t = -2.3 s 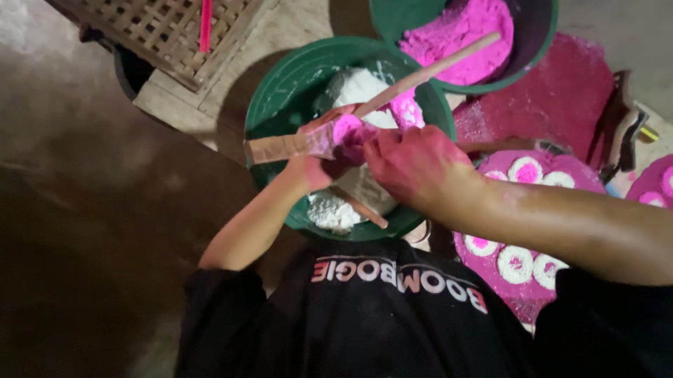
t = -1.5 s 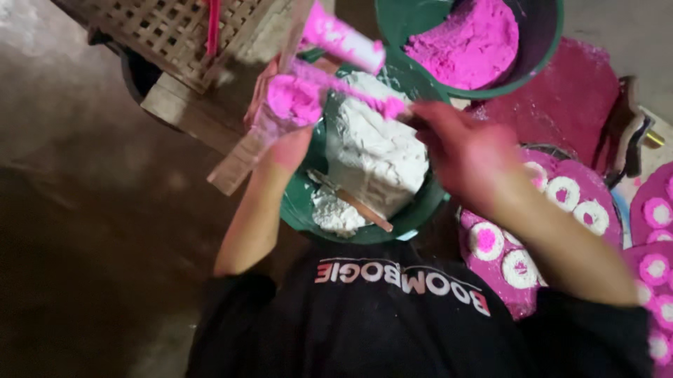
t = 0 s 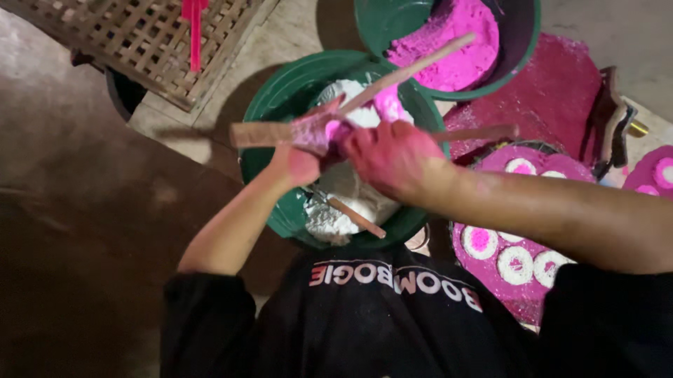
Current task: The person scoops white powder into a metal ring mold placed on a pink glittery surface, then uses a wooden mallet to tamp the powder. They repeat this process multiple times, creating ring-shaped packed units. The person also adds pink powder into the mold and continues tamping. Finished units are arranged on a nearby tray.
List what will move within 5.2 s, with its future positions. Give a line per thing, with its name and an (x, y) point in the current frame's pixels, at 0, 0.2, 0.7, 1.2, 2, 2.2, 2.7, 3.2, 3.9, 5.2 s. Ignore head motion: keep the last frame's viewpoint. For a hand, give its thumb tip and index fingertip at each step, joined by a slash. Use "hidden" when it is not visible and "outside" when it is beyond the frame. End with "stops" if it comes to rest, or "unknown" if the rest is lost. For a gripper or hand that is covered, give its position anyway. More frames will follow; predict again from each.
wooden dough press with brass nozzle: (339, 124) (311, 116) (298, 111) (416, 137) (462, 272) (488, 245) outside outside (663, 332) (603, 290)
pink-stained wooden-handled spatula: (433, 136) (442, 137) (427, 120) (428, 23) hidden hidden hidden hidden hidden hidden
pink mat with white-ringed dough rounds: (520, 226) (520, 226) (520, 226) (520, 226) (520, 226) (520, 226) (520, 226) (615, 262) outside outside
round dark-rimmed tray: (523, 229) (523, 229) (523, 229) (523, 229) (523, 229) (523, 229) (648, 279) (575, 258) (671, 300) (671, 300)
left hand: (351, 139)/(349, 100) (332, 138)/(327, 114) (306, 127)/(308, 114) (372, 189)/(393, 174) (454, 276)/(479, 259) (487, 263)/(502, 260) (508, 288)/(483, 242) (471, 221)/(474, 191) (619, 270)/outside unknown
right hand: (383, 156)/(366, 131) (421, 150)/(401, 131) (427, 139)/(405, 120) (456, 85)/(441, 39) (504, 317)/(531, 277) (543, 313)/(533, 261) outside outside outside/(643, 351) outside/(621, 335)

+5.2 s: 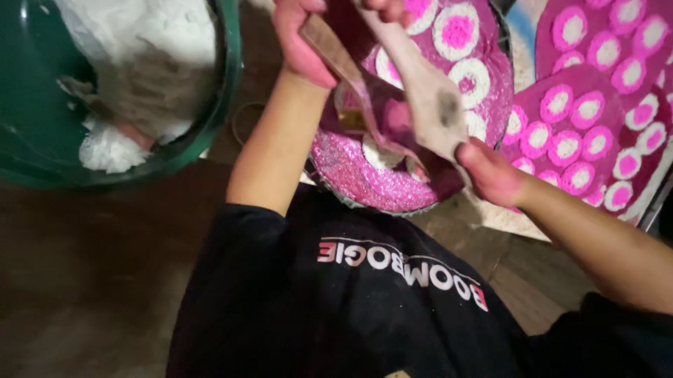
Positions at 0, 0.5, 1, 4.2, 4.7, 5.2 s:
wooden dough press with brass nozzle: (405, 110) (412, 114) (424, 118) (494, 90) (460, 80) (471, 16)
right hand: (461, 146)/(424, 154) (465, 154)/(436, 171) (481, 157)/(439, 155) (574, 116)/(523, 146) (525, 107)/(505, 128) (534, 42)/(505, 51)

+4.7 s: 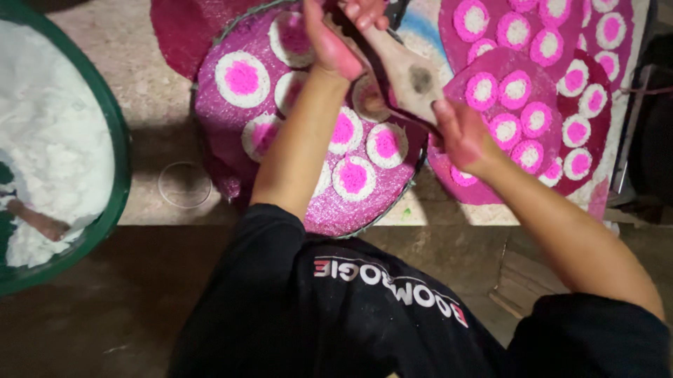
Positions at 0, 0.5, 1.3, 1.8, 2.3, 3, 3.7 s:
wooden dough press with brass nozzle: (397, 76) (386, 16) outside stops
pink mat with white-ringed dough rounds: (313, 113) (313, 113) (313, 113) (305, 98) (326, 125) (553, 190) (588, 148)
right hand: (440, 99)/(435, 119) (422, 43)/(405, 54) outside (407, 102)/(420, 92) (416, 103)/(420, 102) (619, 196)/(618, 196) (671, 258)/(672, 259)

